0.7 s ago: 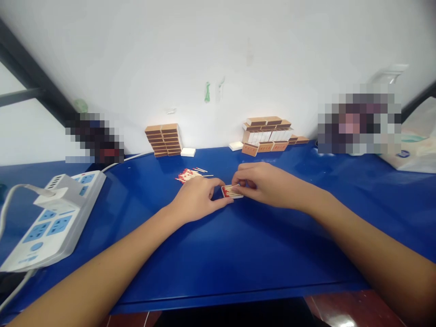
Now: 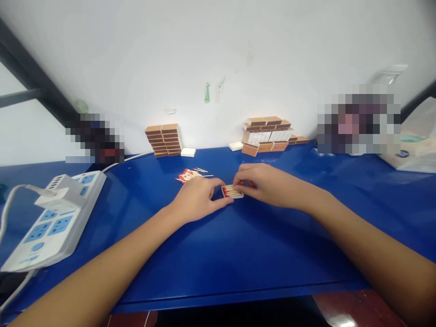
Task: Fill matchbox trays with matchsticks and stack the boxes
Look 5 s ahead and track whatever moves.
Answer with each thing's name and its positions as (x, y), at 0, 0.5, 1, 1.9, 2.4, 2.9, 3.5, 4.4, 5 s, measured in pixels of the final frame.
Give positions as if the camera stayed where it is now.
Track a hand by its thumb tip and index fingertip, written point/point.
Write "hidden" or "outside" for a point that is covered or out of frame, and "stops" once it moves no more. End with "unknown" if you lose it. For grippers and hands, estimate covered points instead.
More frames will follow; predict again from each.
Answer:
white matchbox tray: (232, 192) (232, 192) (232, 192) (232, 192) (232, 192) (241, 204) (242, 203) (228, 189) (228, 189)
red-tipped matchstick: (201, 169) (201, 169) (201, 169) (201, 169) (201, 169) (201, 169) (199, 168) (230, 178) (227, 187)
left hand: (233, 200)/(225, 192) (232, 200)/(226, 192) (233, 200)/(225, 192) (233, 200)/(225, 192) (232, 200)/(225, 192) (240, 214)/(234, 201) (240, 212)/(232, 201) (231, 198)/(224, 190) (230, 197)/(222, 191)
right hand: (238, 187)/(238, 192) (239, 187)/(242, 191) (239, 187)/(241, 191) (238, 188)/(238, 191) (239, 186)/(240, 191) (215, 169)/(217, 170) (202, 169)/(204, 170) (232, 177)/(236, 180) (231, 188)/(234, 189)

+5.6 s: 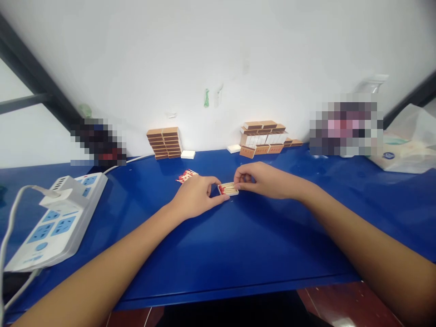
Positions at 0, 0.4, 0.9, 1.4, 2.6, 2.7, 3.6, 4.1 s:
white matchbox tray: (228, 189) (228, 188) (228, 188) (228, 189) (228, 189) (228, 189) (219, 170) (219, 169)
brown matchbox sleeve: (295, 142) (295, 142) (295, 142) (295, 142) (296, 141) (297, 139) (249, 141) (234, 157)
left hand: (229, 197)/(222, 190) (230, 197)/(222, 190) (229, 197)/(222, 191) (229, 197)/(221, 192) (229, 197)/(222, 188) (229, 196)/(222, 188) (219, 178)/(213, 172) (220, 177)/(213, 169)
right hand: (236, 186)/(238, 188) (234, 185)/(235, 188) (230, 184)/(233, 187) (228, 187)/(232, 188) (293, 143)/(296, 146) (294, 140)/(298, 139) (253, 134)/(260, 141) (234, 152)/(239, 156)

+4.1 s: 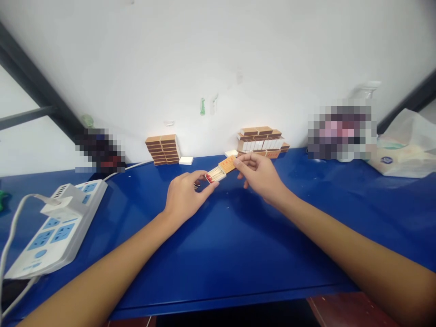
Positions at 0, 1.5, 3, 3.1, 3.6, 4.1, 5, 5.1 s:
brown matchbox sleeve: (228, 164) (214, 183) (148, 137) stops
white matchbox tray: (232, 153) (232, 153) (232, 153) (232, 153) (216, 156) (203, 216) (210, 210) (212, 211)
left hand: (216, 184)/(210, 176) (224, 196)/(211, 176) (162, 149)/(158, 148) (172, 165)/(169, 168) (177, 175)/(177, 175) (196, 203)/(198, 195) (210, 224)/(203, 213) (213, 227)/(206, 208)
right hand: (229, 160)/(235, 163) (217, 177)/(210, 171) (228, 176)/(227, 179) (229, 177)/(227, 179) (218, 158)/(220, 159) (195, 173)/(200, 179) (189, 180)/(197, 178) (185, 181)/(193, 178)

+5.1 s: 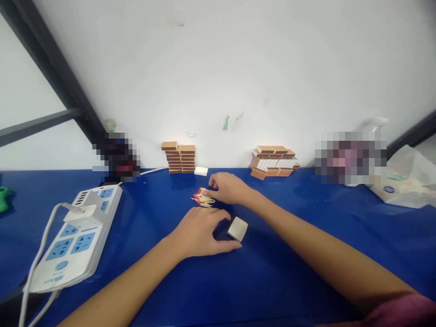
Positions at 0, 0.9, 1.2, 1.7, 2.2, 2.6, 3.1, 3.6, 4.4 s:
white matchbox tray: (238, 229) (237, 227) (237, 224) (233, 222) (232, 219) (231, 220) (230, 218) (231, 218) (235, 222)
small bunch of matchsticks: (206, 193) (217, 192) (231, 198) (231, 219) (236, 220) (233, 218) (232, 218) (231, 217) hidden
left hand: (240, 246)/(230, 224) (238, 238)/(229, 226) (235, 234)/(227, 224) (232, 228)/(225, 220) (231, 227)/(225, 218) (231, 228)/(225, 218) (230, 227)/(225, 216) (231, 227)/(225, 216) (233, 234)/(231, 215)
right hand: (205, 193)/(212, 190) (217, 194)/(225, 198) (232, 199)/(238, 202) (233, 219)/(237, 220) (240, 229)/(246, 219) (244, 217)/(241, 221) (239, 223)/(237, 216) (241, 216)/(238, 221) (238, 201)/(241, 201)

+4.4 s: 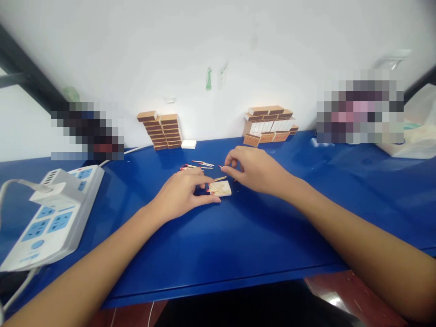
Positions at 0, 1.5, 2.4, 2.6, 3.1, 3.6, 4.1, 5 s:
red-tipped matchstick: hidden (214, 171) (216, 170) (212, 184) hidden hidden hidden hidden
left hand: (219, 200)/(217, 182) (215, 198)/(210, 187) (213, 195)/(207, 186) (213, 195)/(206, 187) (213, 195)/(208, 188) (214, 197)/(208, 189) (215, 196)/(211, 189) (214, 195)/(211, 186)
right hand: (224, 168)/(227, 168) (217, 169)/(218, 170) (219, 168)/(222, 173) (217, 182)/(219, 185) (212, 188)/(211, 186) (214, 190)/(213, 189) (216, 190)/(216, 185) (220, 182)/(221, 184)

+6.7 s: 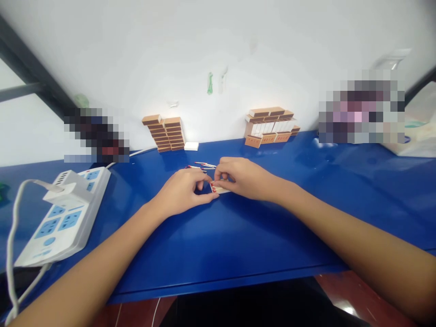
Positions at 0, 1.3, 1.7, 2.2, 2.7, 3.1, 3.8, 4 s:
white matchbox tray: (220, 188) (219, 184) (218, 183) (218, 184) (213, 180) stops
red-tipped matchstick: hidden (240, 178) (238, 177) (211, 165) (209, 169) (211, 172) (215, 174) hidden
left hand: (216, 195)/(213, 189) (216, 194)/(212, 185) (216, 194)/(211, 185) (214, 194)/(210, 186) (209, 190)/(206, 180) stops
right hand: (215, 183)/(219, 184) (231, 160)/(234, 163) (239, 177)/(244, 179) (216, 166)/(219, 168) (210, 167)/(214, 170) (218, 169)/(221, 173) (224, 174)/(225, 174) (225, 173)/(227, 173)

